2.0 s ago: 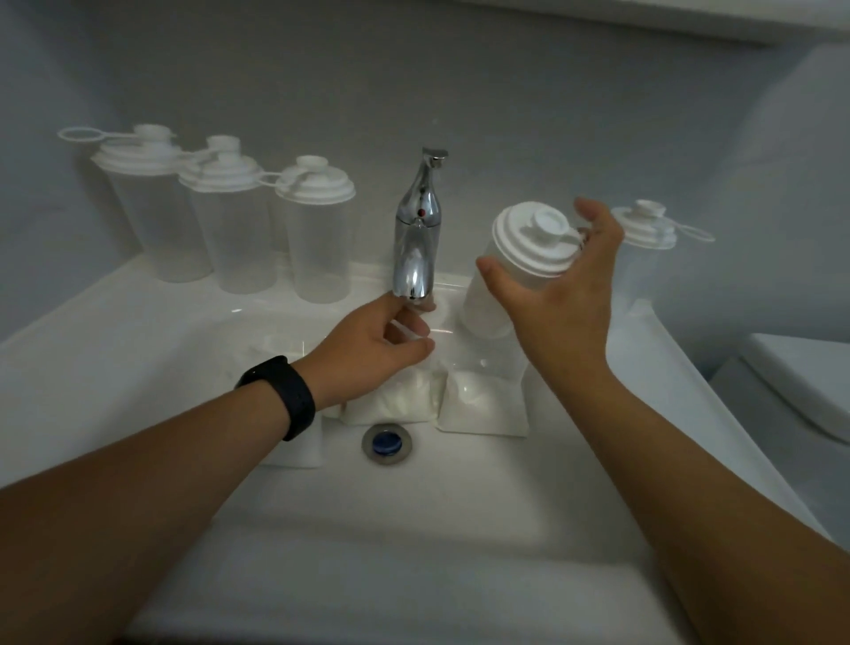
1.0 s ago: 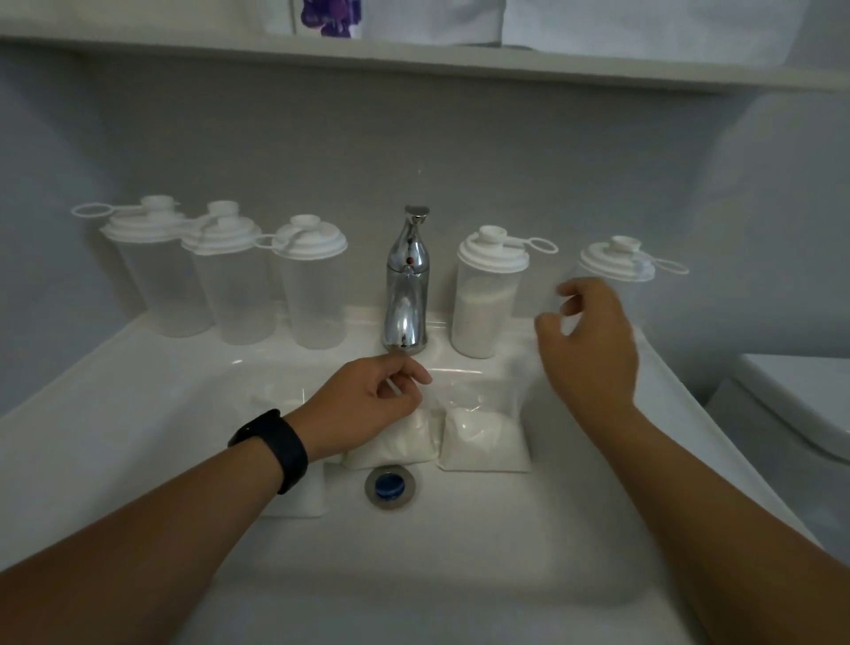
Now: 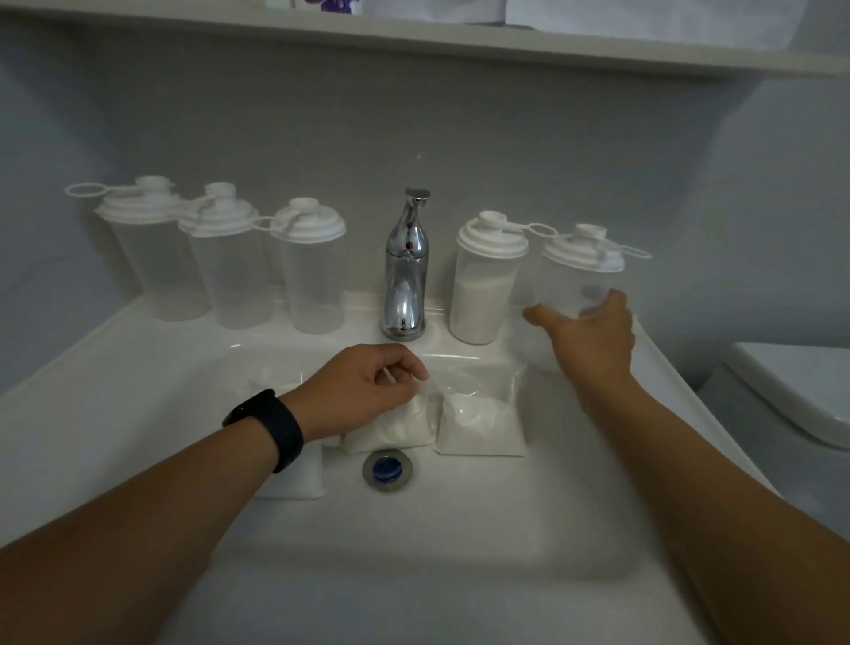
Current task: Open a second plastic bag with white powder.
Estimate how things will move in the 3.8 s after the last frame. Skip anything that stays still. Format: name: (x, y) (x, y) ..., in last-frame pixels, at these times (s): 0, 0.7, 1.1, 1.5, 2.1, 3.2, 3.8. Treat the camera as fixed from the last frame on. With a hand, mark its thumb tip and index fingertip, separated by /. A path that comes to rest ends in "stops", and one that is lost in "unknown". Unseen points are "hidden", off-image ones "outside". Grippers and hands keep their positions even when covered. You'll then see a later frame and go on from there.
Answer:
translucent plastic cup: (564, 306) (422, 405) (405, 411) (414, 413) (437, 406) (440, 406) (402, 423)
white cup lid with loop: (584, 250) (451, 330) (459, 361) (474, 375) (475, 351) (483, 347) (470, 349)
left hand: (412, 387)/(425, 383) (442, 430)/(446, 356) (436, 433)/(435, 357) (440, 447)/(440, 376) (447, 435)/(434, 362) (458, 435)/(442, 360) (436, 449)/(446, 385)
right hand: (529, 301)/(585, 287) (413, 397)/(400, 400) (457, 352)/(485, 381) (445, 378)/(443, 345) (450, 344)/(452, 365) (456, 332)/(487, 368) (453, 342)/(479, 380)

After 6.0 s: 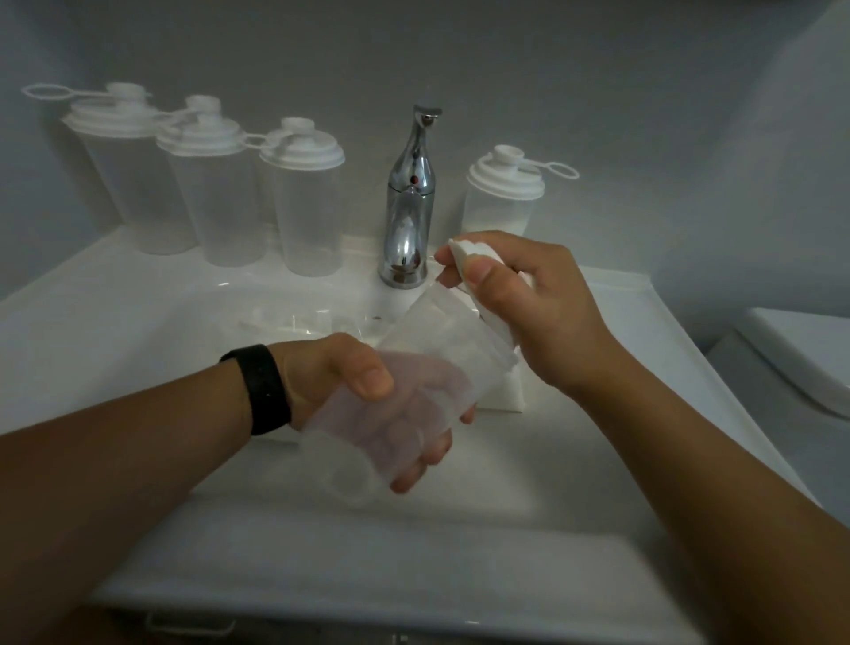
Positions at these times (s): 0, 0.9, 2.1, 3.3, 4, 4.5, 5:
translucent plastic cup: (405, 396) (404, 387) (423, 384) (407, 411) stops
white cup lid with loop: (485, 270) hidden (635, 292) stops
clear zip bag of white powder: (505, 392) (505, 392) (502, 337) hidden (496, 239) hidden (497, 337)
left hand: (380, 431)/(432, 409) (394, 430)/(429, 366) (429, 404)/(443, 319) (496, 336)/(484, 288) (456, 335)/(465, 295) (480, 359)/(495, 310) (470, 312)/(468, 331)
right hand: (474, 253)/(444, 271) (540, 279)/(546, 267) (498, 300)/(507, 311) (531, 209)/(530, 227) (499, 236)/(486, 287) (556, 189)/(548, 155) (485, 310)/(476, 299)

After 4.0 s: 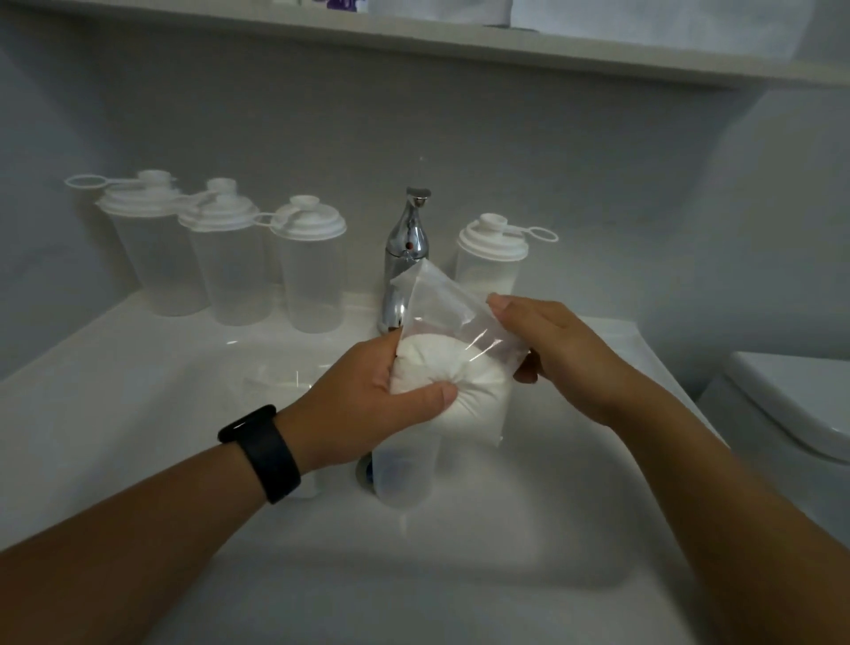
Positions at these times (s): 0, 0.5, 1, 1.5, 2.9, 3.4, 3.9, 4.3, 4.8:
clear zip bag of white powder: (454, 359) (505, 337) (457, 432) (466, 436) (473, 453) (480, 467) stops
left hand: (450, 391)/(457, 352) (472, 415)/(485, 366) (461, 370)/(459, 389) (467, 393)/(473, 417) (454, 381)/(465, 421) (467, 423)/(444, 444) (476, 420)/(446, 439) (467, 406)/(442, 436) (453, 394)/(435, 418)
right hand: (486, 299)/(477, 344) (532, 260)/(522, 234) (474, 369)/(466, 358) (480, 383)/(463, 375) (451, 373)/(461, 390) (461, 385)/(470, 391) (461, 419)/(461, 402) (463, 427)/(452, 405) (461, 416)/(464, 404)

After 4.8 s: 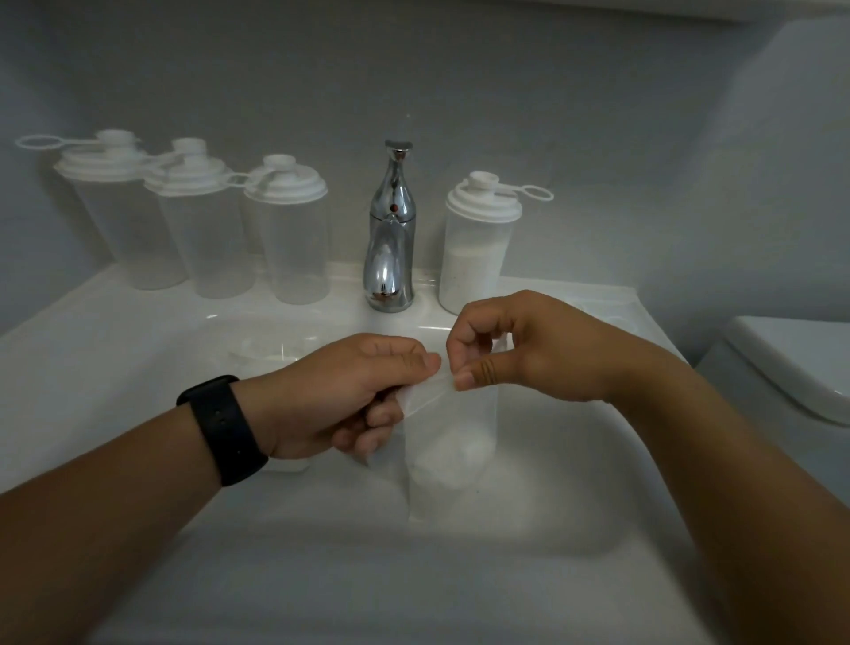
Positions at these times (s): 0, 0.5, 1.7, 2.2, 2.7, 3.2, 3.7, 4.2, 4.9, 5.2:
translucent plastic cup: (389, 452) (389, 452) (389, 452) (389, 452) (389, 452) (389, 452) (389, 452) (389, 452) (408, 420) (421, 396)
clear zip bag of white powder: (452, 436) (450, 435) (404, 247) (371, 203) (454, 235) (450, 255) (455, 243) (486, 222) (542, 260) (520, 277)
left hand: (440, 362)/(421, 388) (437, 348)/(402, 382) (460, 333)/(455, 313) (420, 291)/(422, 249) (345, 231)/(335, 214) (366, 238)/(376, 240) (360, 220)/(389, 216) (324, 275)/(337, 280) (409, 453)/(422, 378) (448, 407)/(435, 345)
right hand: (449, 385)/(451, 373) (484, 421)/(483, 415) (551, 187)/(549, 168) (488, 249)/(408, 243) (539, 223)/(486, 231) (528, 237)/(488, 244) (537, 228)/(494, 236) (562, 220)/(519, 223) (608, 259)/(571, 263) (577, 255)/(555, 262)

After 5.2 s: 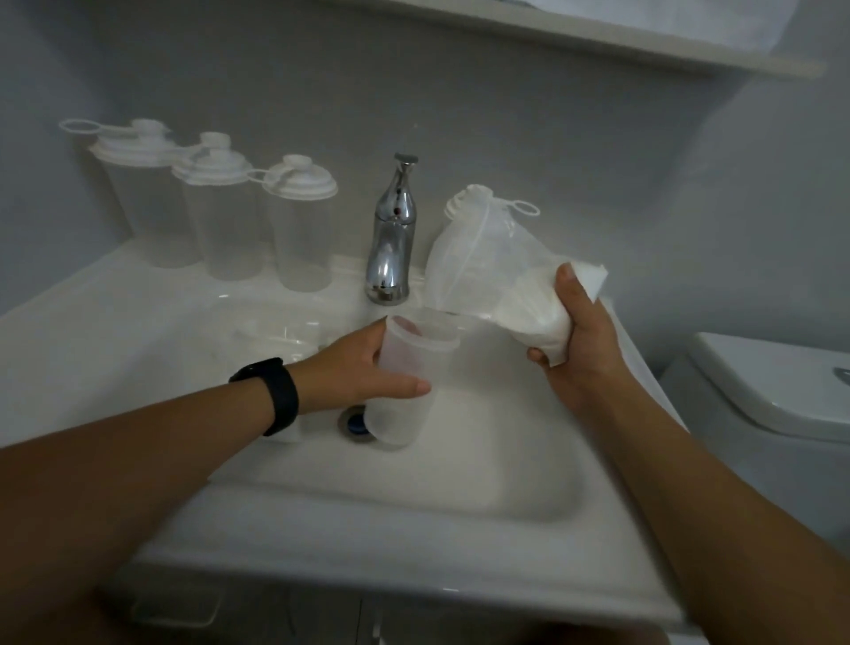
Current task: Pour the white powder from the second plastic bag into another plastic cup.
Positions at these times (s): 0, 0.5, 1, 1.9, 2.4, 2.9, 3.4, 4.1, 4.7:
translucent plastic cup: (409, 380) (393, 374) (391, 376) (390, 379) (388, 382) (387, 388) (387, 389) (389, 399) (386, 399)
clear zip bag of white powder: (505, 282) (507, 291) (498, 303) (489, 310) (487, 308) (482, 316) (480, 317) (479, 324) (479, 325)
left hand: (433, 391)/(425, 337) (414, 396)/(421, 335) (411, 398)/(416, 335) (407, 405)/(422, 332) (405, 408)/(421, 331) (405, 417)/(423, 336) (404, 422)/(424, 340) (397, 429)/(429, 352) (396, 429)/(424, 352)
right hand: (554, 266)/(537, 271) (549, 274)/(542, 270) (533, 281)/(529, 277) (523, 281)/(526, 274) (522, 281)/(525, 275) (518, 285)/(524, 276) (511, 289)/(519, 278) stops

